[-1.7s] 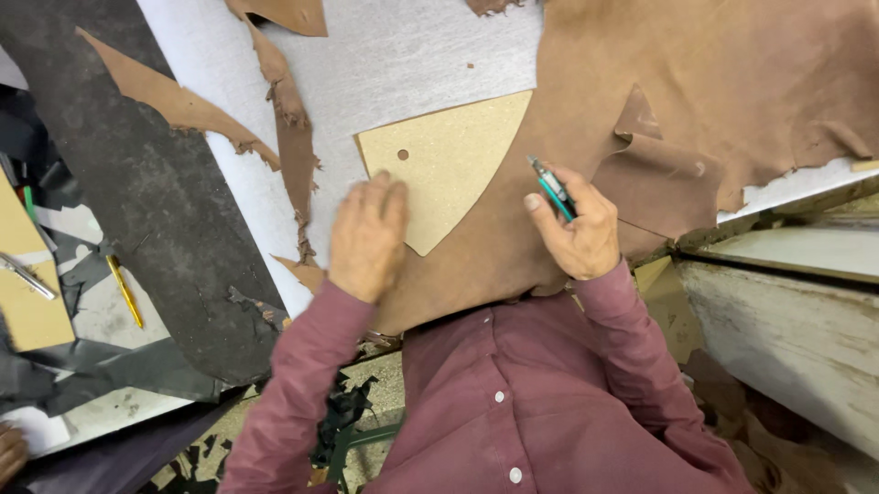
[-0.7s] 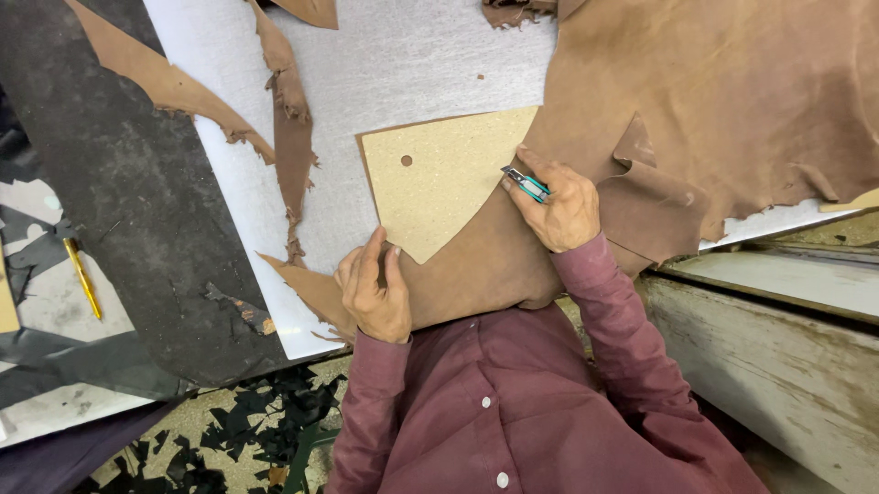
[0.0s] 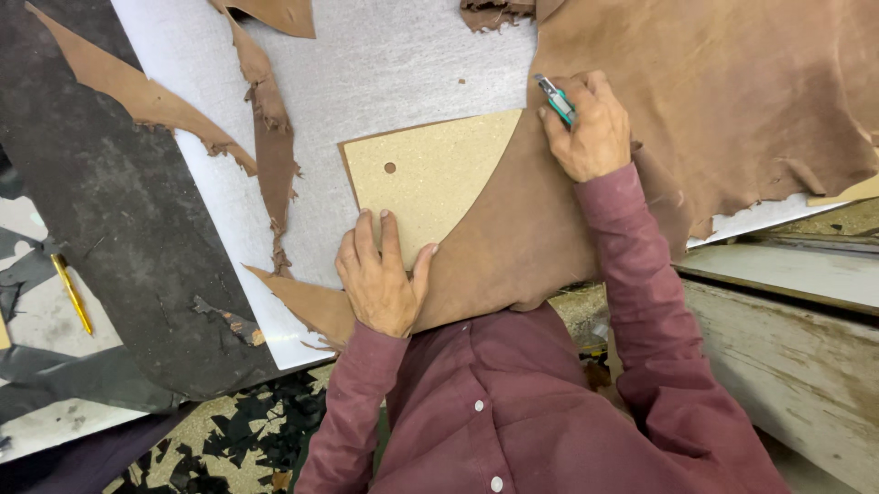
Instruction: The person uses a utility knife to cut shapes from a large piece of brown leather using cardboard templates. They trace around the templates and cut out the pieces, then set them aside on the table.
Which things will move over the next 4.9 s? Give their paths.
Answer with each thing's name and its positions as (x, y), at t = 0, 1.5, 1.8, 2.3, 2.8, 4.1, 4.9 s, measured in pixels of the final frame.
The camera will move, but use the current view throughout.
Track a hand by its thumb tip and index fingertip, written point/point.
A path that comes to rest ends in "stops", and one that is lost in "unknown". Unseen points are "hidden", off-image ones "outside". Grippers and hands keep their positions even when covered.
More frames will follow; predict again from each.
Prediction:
teal utility knife: (556, 100) (476, 179) (407, 139) (389, 163) (374, 119) (528, 127) (373, 362)
left hand: (430, 246)/(386, 215) (487, 244)/(446, 202) (538, 244)/(459, 212) (540, 250)/(459, 211) (493, 234)/(440, 197) (412, 212)/(474, 147) (439, 242)/(497, 147)
right hand: (547, 110)/(553, 84) (476, 182)/(470, 166) (403, 217)/(376, 219) (411, 233)/(393, 230) (378, 126)/(368, 114) (525, 140)/(532, 123) (418, 291)/(435, 280)

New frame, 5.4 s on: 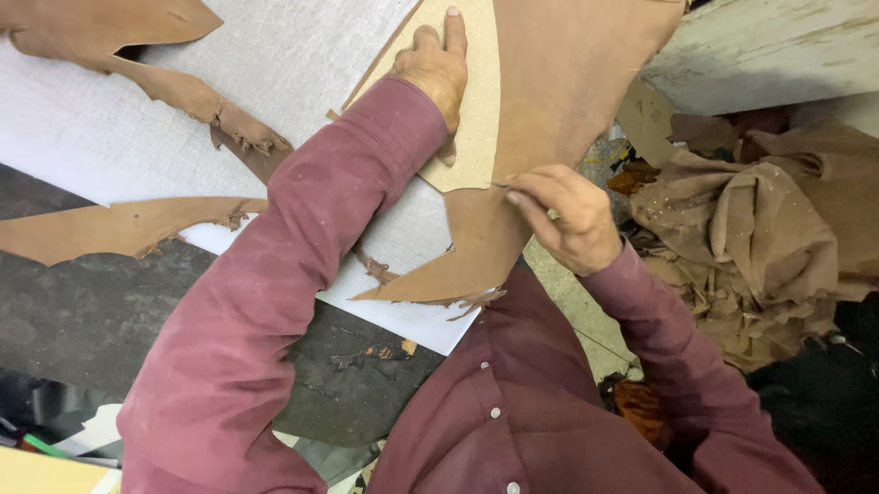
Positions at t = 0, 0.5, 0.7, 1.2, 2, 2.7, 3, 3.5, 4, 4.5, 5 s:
teal utility knife: (529, 196) (569, 184) (594, 212) (555, 135) (546, 129) (556, 128) (561, 119) (560, 114) (596, 100) outside outside
curved triangular cardboard template: (464, 96) (464, 96) (464, 96) (464, 96) (278, 33) (421, 70) (434, 53) outside outside stops
triangular cut leather piece: hidden hidden hidden hidden (398, 93) (423, 181) (422, 169) hidden outside outside outside
triangular cut leather piece: outside outside outside outside outside outside outside outside outside outside (465, 58)
left hand: (448, 163)/(446, 6) (438, 166)/(435, 16) (436, 166)/(433, 19) (453, 161)/(387, 35) (213, 43)/(209, 31) (418, 102)/(342, 40) (411, 71)/(368, 42) outside (447, 191)/(425, 158) (562, 124)/(531, 97) (16, 140)/outside
right hand: (510, 199)/(513, 179) (485, 204)/(468, 181) (504, 200)/(495, 190) (523, 136)/(542, 121) (513, 134)/(525, 128) (520, 131)/(532, 130) (523, 125)/(533, 125) (523, 124)/(534, 126) (562, 95)/(568, 77) outside outside

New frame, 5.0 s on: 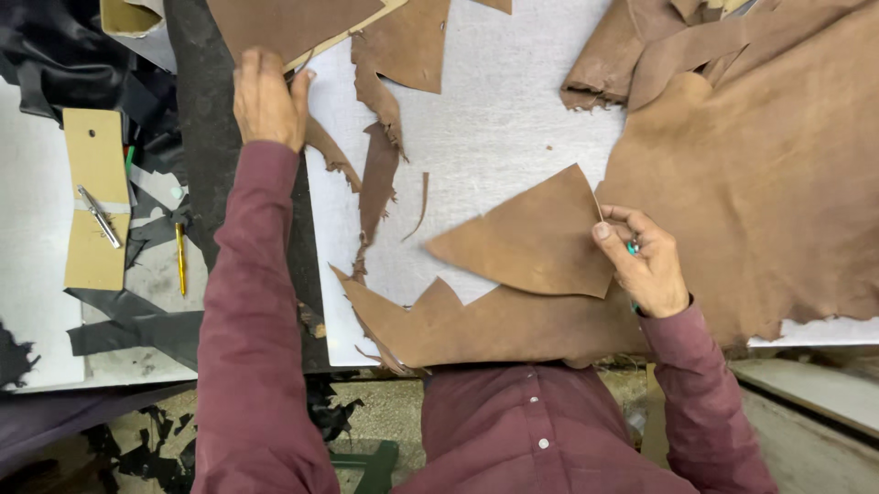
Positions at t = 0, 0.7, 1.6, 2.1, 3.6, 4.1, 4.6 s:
teal utility knife: (632, 248) (659, 304) (639, 175) (599, 297) (629, 329) (619, 291) (597, 303)
curved triangular cardboard template: (343, 34) (343, 34) (343, 34) (343, 34) (343, 34) outside outside
triangular cut leather piece: (286, 22) (507, 153) (546, 145) (540, 238) hidden outside outside
left hand: (315, 62)/(283, 47) (446, 192)/(476, 175) (470, 130)/(450, 127) (491, 226)/(484, 196) unknown
right hand: (598, 231)/(601, 214) (634, 280)/(654, 267) (595, 159)/(625, 141) (575, 282)/(609, 268) (608, 307)/(627, 295) (598, 272)/(619, 263) (577, 289)/(597, 268)

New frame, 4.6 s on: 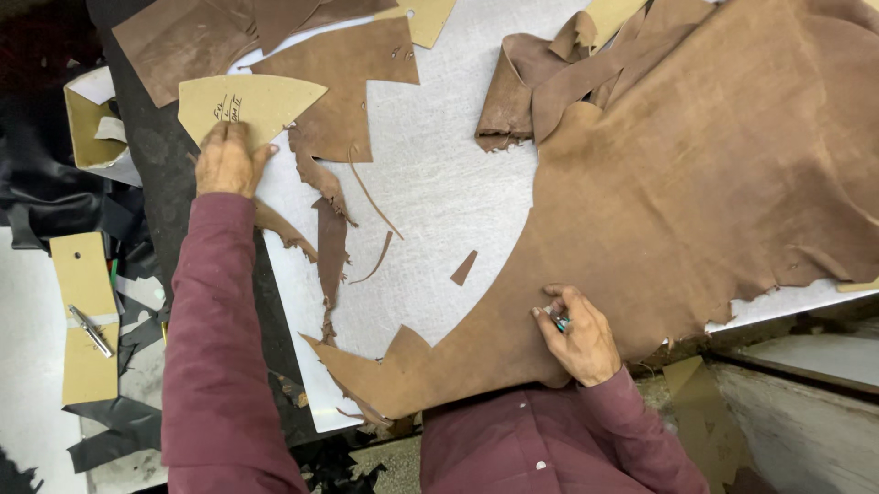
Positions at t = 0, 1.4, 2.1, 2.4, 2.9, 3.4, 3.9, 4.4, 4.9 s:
teal utility knife: (559, 320) outside (706, 387) (744, 289) (675, 67) (850, 57) (816, 258) (841, 278) (868, 300)
curved triangular cardboard template: (244, 107) outside hidden hidden hidden hidden hidden hidden hidden
large brown leather hide: (673, 192) (673, 192) (628, 244) (656, 225) (662, 217) (620, 185) (631, 188) (637, 195) (646, 225)
left hand: (287, 136)/(249, 107) outside (413, 375)/(363, 355) (409, 378)/(356, 352) (375, 372)/(357, 367) (346, 205)/(342, 179) (368, 308)/(323, 304) (340, 300)/(333, 299) (325, 352)/(298, 347)
right hand: (538, 311)/(551, 287) outside (689, 361)/(702, 347) (725, 265)/(739, 247) (640, 100)/(665, 54) (782, 78)/(815, 43) (774, 244)/(798, 249) (871, 235)/(876, 243) (829, 290)/(841, 285)

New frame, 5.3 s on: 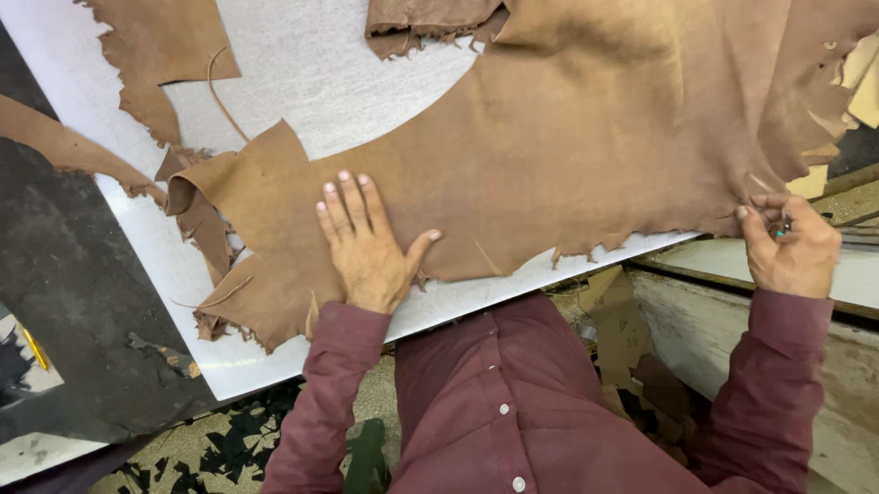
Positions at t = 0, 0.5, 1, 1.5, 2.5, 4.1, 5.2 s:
teal utility knife: (782, 228) (726, 237) (675, 260) (629, 280) (698, 229) (703, 163) hidden
large brown leather hide: (577, 144) (585, 131) (556, 150) (556, 148) (547, 132) (458, 208) (551, 195)
left hand: (436, 233)/(360, 178) (595, 225)/(567, 135) (323, 206)/(247, 161) (303, 264)/(248, 261) (250, 252)/(222, 244) (88, 280)/(46, 260) (300, 236)/(200, 210)
right hand: (746, 209)/(755, 209) (694, 214)/(712, 202) (543, 268)/(549, 232) (609, 254)/(628, 230) (687, 220)/(707, 199) (663, 155)/(706, 143) unknown

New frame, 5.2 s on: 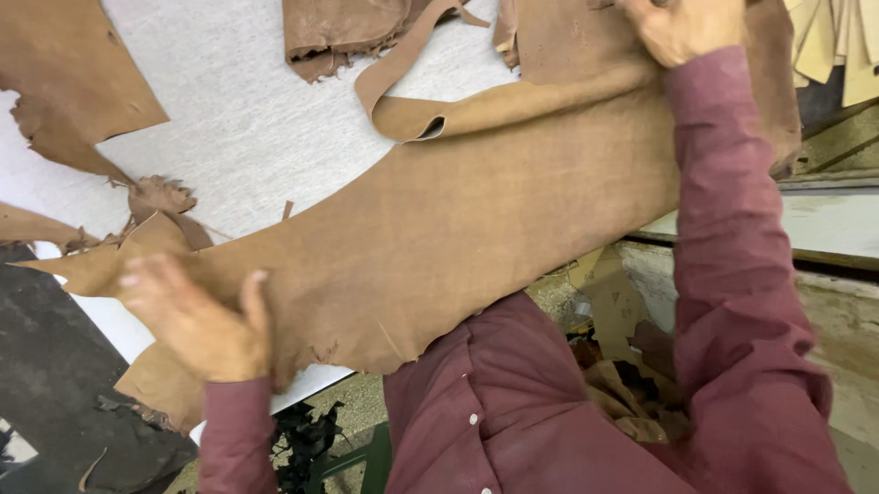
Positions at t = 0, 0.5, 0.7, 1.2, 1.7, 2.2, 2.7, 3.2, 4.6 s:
teal utility knife: hidden hidden hidden (595, 96) (541, 219) (499, 261) (495, 263) stops
large brown leather hide: (508, 192) (541, 164) (570, 140) (538, 136) (502, 155) (489, 172) (499, 172) (496, 179) (496, 179)
pointed leather scrap strip: (34, 226) (34, 226) (34, 226) (34, 226) (34, 226) (34, 226) (34, 226) outside hidden
jagged leather offcut with long tail: (69, 75) (69, 75) (69, 75) (69, 75) (80, 95) (90, 112) (98, 127) (10, 162) hidden
left hand: (260, 268)/(152, 257) (472, 240)/(398, 186) (513, 215)/(450, 150) (595, 204)/(550, 126) (248, 265)/(150, 253) (195, 305)/(172, 319) (200, 166)/(109, 136) (114, 164)/outside unknown

